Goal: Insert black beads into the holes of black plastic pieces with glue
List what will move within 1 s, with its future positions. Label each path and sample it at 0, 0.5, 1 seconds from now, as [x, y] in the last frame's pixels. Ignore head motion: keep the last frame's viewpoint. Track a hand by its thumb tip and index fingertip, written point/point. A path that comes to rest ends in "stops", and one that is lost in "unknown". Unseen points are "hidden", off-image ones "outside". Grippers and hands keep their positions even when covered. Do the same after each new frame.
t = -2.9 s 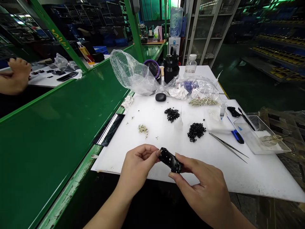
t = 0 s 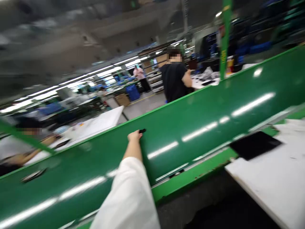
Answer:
left hand: [143, 127]/[142, 128] [177, 123]/[177, 128] outside

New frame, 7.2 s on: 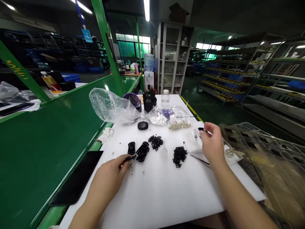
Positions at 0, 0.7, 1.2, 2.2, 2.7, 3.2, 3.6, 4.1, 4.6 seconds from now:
black plastic piece: [130, 158] [161, 184] [162, 189] [163, 189] [162, 189] [162, 190] [163, 189] [167, 186] [167, 186]
black plastic piece: [142, 155] [142, 155] [142, 155] [142, 155] [142, 155] [142, 155] [142, 155] [145, 154] [150, 179]
glue syringe with blue tip: [196, 134] [184, 156] hidden hidden hidden hidden hidden [200, 143] [191, 159]
left hand: [129, 162]/[128, 160] [156, 198]/[160, 188] [161, 198]/[157, 166] [161, 197]/[156, 165] [160, 197]/[157, 166] [160, 198]/[158, 167] [160, 198]/[159, 168] [149, 163]/[145, 161] [147, 182]/[145, 167]
right hand: [200, 136]/[202, 126] [187, 156]/[181, 146] [181, 156]/[183, 182] [173, 162]/[177, 183] [175, 164]/[180, 187] [173, 166]/[180, 188] [171, 168]/[176, 192] [206, 132]/[207, 135] [205, 144]/[189, 170]

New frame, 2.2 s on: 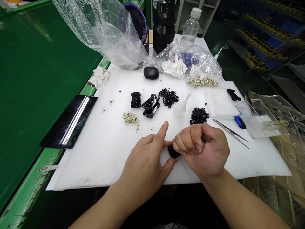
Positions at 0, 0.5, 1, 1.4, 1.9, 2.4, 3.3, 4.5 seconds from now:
black plastic piece: [152, 110] [152, 110] [152, 110] [152, 110] [153, 107] [159, 138] [154, 150] [152, 149]
glue syringe with blue tip: hidden hidden hidden hidden [238, 105] [249, 124] hidden hidden
left hand: [171, 157]/[170, 123] [170, 157]/[171, 125] [170, 157]/[172, 127] [169, 157]/[173, 127] [158, 120]/[152, 117] [155, 140]/[152, 123] [156, 153]/[148, 130] [155, 152]/[149, 129]
right hand: [203, 124]/[205, 151] [207, 127]/[208, 156] [206, 129]/[208, 158] [203, 132]/[204, 164] [268, 87]/[265, 93] outside/[250, 142] [174, 114]/[177, 144] [174, 117]/[177, 149]

